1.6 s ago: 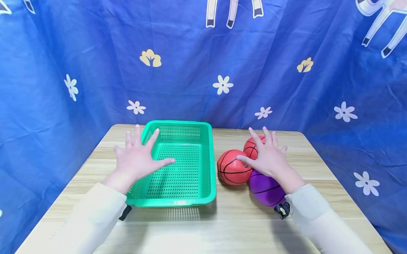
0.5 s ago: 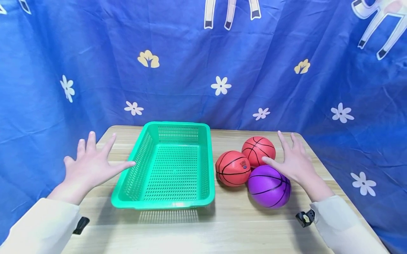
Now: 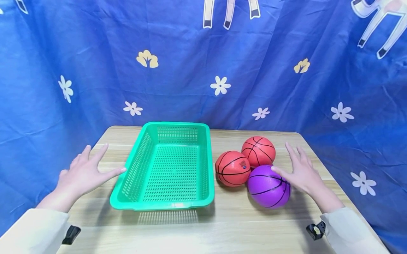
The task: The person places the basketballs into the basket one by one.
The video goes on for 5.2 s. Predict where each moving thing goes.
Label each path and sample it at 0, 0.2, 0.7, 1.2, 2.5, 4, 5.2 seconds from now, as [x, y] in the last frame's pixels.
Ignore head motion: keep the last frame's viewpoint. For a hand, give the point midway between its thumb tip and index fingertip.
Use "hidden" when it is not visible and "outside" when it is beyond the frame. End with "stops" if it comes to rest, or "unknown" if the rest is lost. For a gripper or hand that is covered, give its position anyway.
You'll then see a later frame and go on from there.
purple basketball: [269, 187] [269, 187] [269, 187] [269, 187] [283, 176] [223, 139] [173, 136]
left hand: [102, 155] [102, 156] [106, 166] [110, 170] stops
right hand: [270, 154] [272, 160] [271, 172] [268, 178] [282, 170] [222, 132] [167, 128]

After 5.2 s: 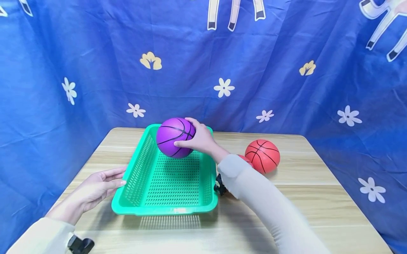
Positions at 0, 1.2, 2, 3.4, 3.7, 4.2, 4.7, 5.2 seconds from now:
purple basketball: [176, 138] [171, 147] stops
right hand: [170, 130] [162, 140] [166, 133] [211, 120] [224, 122] [245, 129] [254, 140] [257, 150]

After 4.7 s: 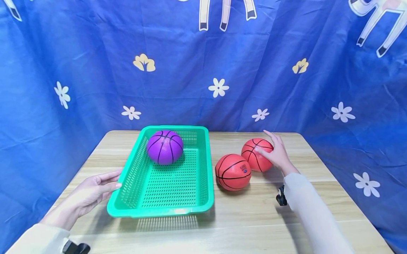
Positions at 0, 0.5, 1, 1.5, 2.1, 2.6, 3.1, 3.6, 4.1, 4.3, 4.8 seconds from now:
plain red basketball: [258, 155] [258, 155] [261, 154] [266, 144] [260, 128] [240, 120] [213, 121] [185, 133] [164, 153] [159, 163] [154, 178]
right hand: [249, 139] [253, 149] [255, 148] [261, 138] [255, 122] [235, 113] [207, 114] [178, 125] [155, 144] [149, 154] [143, 170]

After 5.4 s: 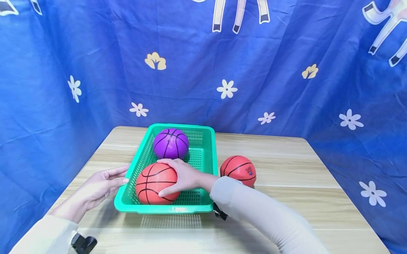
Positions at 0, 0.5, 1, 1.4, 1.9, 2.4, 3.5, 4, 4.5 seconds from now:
right hand: [146, 178] [148, 175] [158, 157] [172, 144] [194, 137] [213, 140] [232, 164] [234, 169] [238, 166]

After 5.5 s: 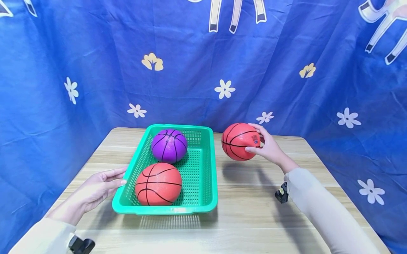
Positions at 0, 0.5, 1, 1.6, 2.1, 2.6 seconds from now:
red basketball with logo: [241, 142] [220, 139] [201, 147] [192, 155] [189, 156] [190, 158]
right hand: [236, 137] [216, 132] [195, 140] [182, 147] [179, 148] [183, 152]

